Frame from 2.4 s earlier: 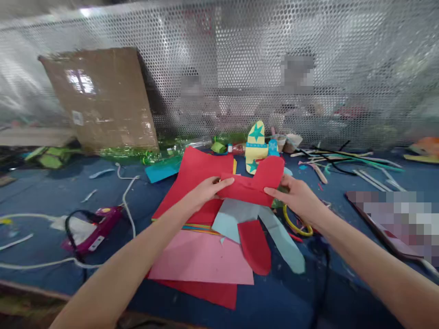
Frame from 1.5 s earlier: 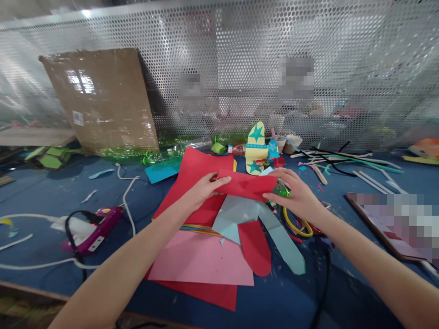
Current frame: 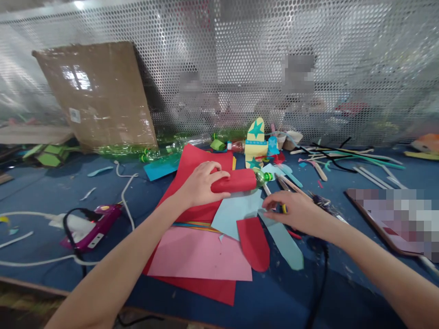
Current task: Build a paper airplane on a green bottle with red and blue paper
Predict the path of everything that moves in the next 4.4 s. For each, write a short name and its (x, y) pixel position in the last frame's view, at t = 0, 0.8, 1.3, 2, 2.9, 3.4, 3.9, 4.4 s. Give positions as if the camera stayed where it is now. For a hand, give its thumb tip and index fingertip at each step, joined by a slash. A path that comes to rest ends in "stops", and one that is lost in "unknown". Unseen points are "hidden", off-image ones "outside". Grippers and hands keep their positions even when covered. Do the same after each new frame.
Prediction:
green bottle wrapped in red paper: (239, 181) (246, 183) (249, 187) (249, 188) (242, 187) stops
rounded red paper wing: (253, 243) (263, 215) (260, 219) (264, 229) (257, 245) (264, 253) (268, 245) (262, 240)
left hand: (228, 193)/(228, 178) (233, 197)/(238, 180) (239, 201)/(244, 190) (242, 195)/(242, 189) (255, 219)/(257, 222) (259, 225)/(265, 225) (260, 218)/(266, 218) (263, 216)/(265, 215)
right hand: (264, 213)/(263, 212) (266, 197)/(266, 199) (260, 199)/(263, 205) (261, 209)/(262, 209) (302, 225)/(301, 230) (267, 221)/(262, 225) (270, 222)/(266, 225) (272, 217)/(270, 221)

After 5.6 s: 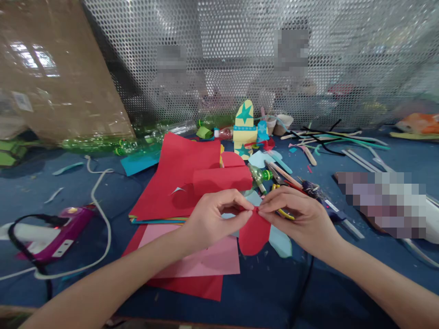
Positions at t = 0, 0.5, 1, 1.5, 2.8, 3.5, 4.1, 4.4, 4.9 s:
rounded red paper wing: (254, 233) (257, 236) (249, 218) (251, 223) (249, 219) stops
blue hot glue gun: (322, 200) (322, 200) (322, 200) (322, 200) (312, 261) (304, 265) (304, 264) (309, 260) (303, 263)
left hand: (249, 213)/(254, 214) (251, 214)/(254, 211) (242, 196)/(241, 194) (246, 203)/(246, 202) stops
right hand: (263, 211)/(263, 217) (260, 211)/(259, 210) (327, 211)/(326, 208) (309, 218)/(305, 211) (291, 276)/(287, 253) (285, 283)/(278, 253) (283, 281)/(280, 252) (288, 276)/(286, 249) (284, 282)/(283, 252)

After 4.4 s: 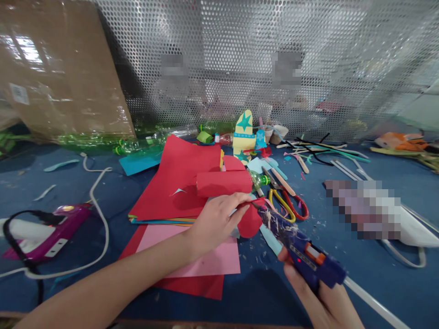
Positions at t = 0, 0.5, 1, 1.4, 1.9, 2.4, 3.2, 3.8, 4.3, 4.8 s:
rounded red paper wing: (250, 219) (249, 218) (250, 218) (250, 214) (250, 216) (251, 216) (251, 220) (252, 221) (254, 226) (258, 231)
blue hot glue gun: (307, 254) (302, 256) (310, 253) (306, 258) (313, 253) (319, 249) (320, 226) (318, 214) stops
left hand: (249, 205)/(251, 203) (249, 205)/(251, 203) (249, 206)/(252, 202) (248, 206)/(251, 202) (240, 208)/(251, 202) (244, 207)/(250, 203) (246, 207)/(251, 207) (247, 206)/(251, 207) (247, 208)/(251, 207) (249, 210)/(255, 212)
right hand: (286, 274)/(284, 249) (284, 278)/(281, 250) (289, 274)/(285, 250) (290, 282)/(281, 252) (296, 275)/(291, 246) (295, 271)/(289, 256) (326, 217)/(304, 220) (288, 232)/(300, 251) (264, 209)/(255, 204) (269, 209)/(261, 213)

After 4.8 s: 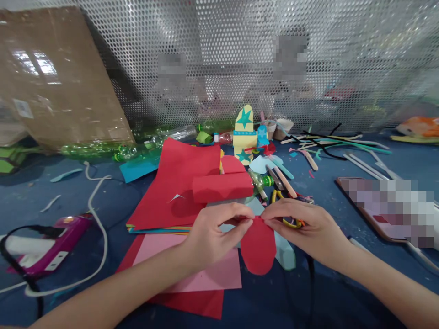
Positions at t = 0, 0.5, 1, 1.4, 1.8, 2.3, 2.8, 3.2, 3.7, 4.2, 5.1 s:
rounded red paper wing: (258, 246) (255, 243) (258, 252) (258, 252) (257, 250) (257, 253) (262, 263) (256, 247) (261, 255) (259, 247) (255, 263)
left hand: (248, 220)/(255, 223) (246, 228)/(259, 232) (254, 236)/(259, 230) (251, 225)/(255, 225) (250, 223)/(254, 225) (249, 224)/(254, 231) (251, 235)/(260, 237) (250, 230)/(257, 232) (254, 231)/(257, 229) (250, 219)/(254, 217) (260, 230)/(257, 224)
right hand: (270, 218)/(261, 224) (265, 222)/(261, 221) (265, 227)/(263, 231) (263, 225)/(260, 231) (264, 224)/(263, 228) (262, 224)/(261, 229) (264, 230)/(267, 239) (261, 223)/(258, 226) (263, 223)/(261, 230) (263, 218)/(258, 219) (265, 233)/(257, 227)

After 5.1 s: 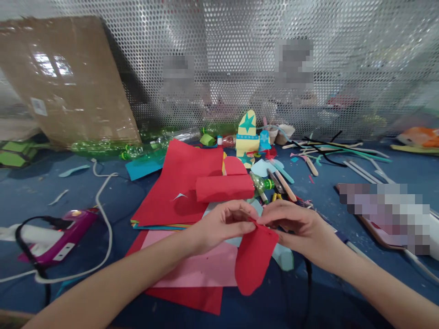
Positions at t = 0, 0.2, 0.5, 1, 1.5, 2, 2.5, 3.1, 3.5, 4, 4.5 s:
rounded red paper wing: (254, 259) (251, 258) (248, 231) (245, 212) (242, 206) (243, 203) (250, 215) (259, 215) (257, 216) (258, 223) (258, 221)
blue hot glue gun: (323, 225) (323, 225) (323, 225) (323, 225) (323, 225) (323, 225) (323, 225) (323, 225) (323, 225) (323, 225) (384, 250)
left hand: (260, 228)/(257, 223) (261, 234)/(261, 231) (248, 212)/(254, 215) (235, 199)/(234, 188) (230, 193)/(234, 189) (233, 194)/(233, 186) (248, 213)/(250, 213) (251, 223)/(257, 221) (249, 224)/(255, 219) (250, 233)/(254, 229) (248, 229)/(252, 225)
right hand: (265, 232)/(257, 225) (265, 233)/(256, 234) (261, 222)/(253, 226) (252, 198)/(246, 200) (248, 192)/(244, 195) (245, 190)/(244, 193) (257, 214)/(254, 211) (271, 219)/(265, 220) (269, 220)/(264, 222) (306, 247)/(301, 238) (343, 257)/(360, 253)

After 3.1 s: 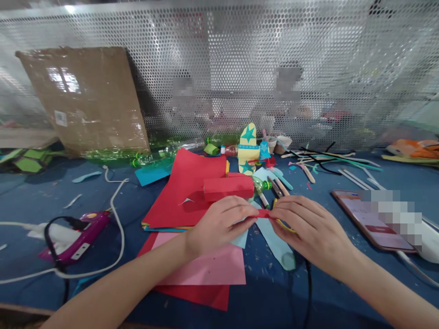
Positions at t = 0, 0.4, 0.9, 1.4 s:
rounded red paper wing: (263, 214) (261, 215) (262, 223) (262, 221)
blue hot glue gun: (308, 220) (308, 220) (308, 220) (363, 236)
left hand: (255, 221)/(261, 218) (253, 223)/(258, 219) (255, 232)/(258, 228) (253, 229)/(256, 225)
right hand: (273, 217)/(268, 218) (271, 219)/(267, 221) (305, 245)/(302, 239) (339, 253)/(354, 250)

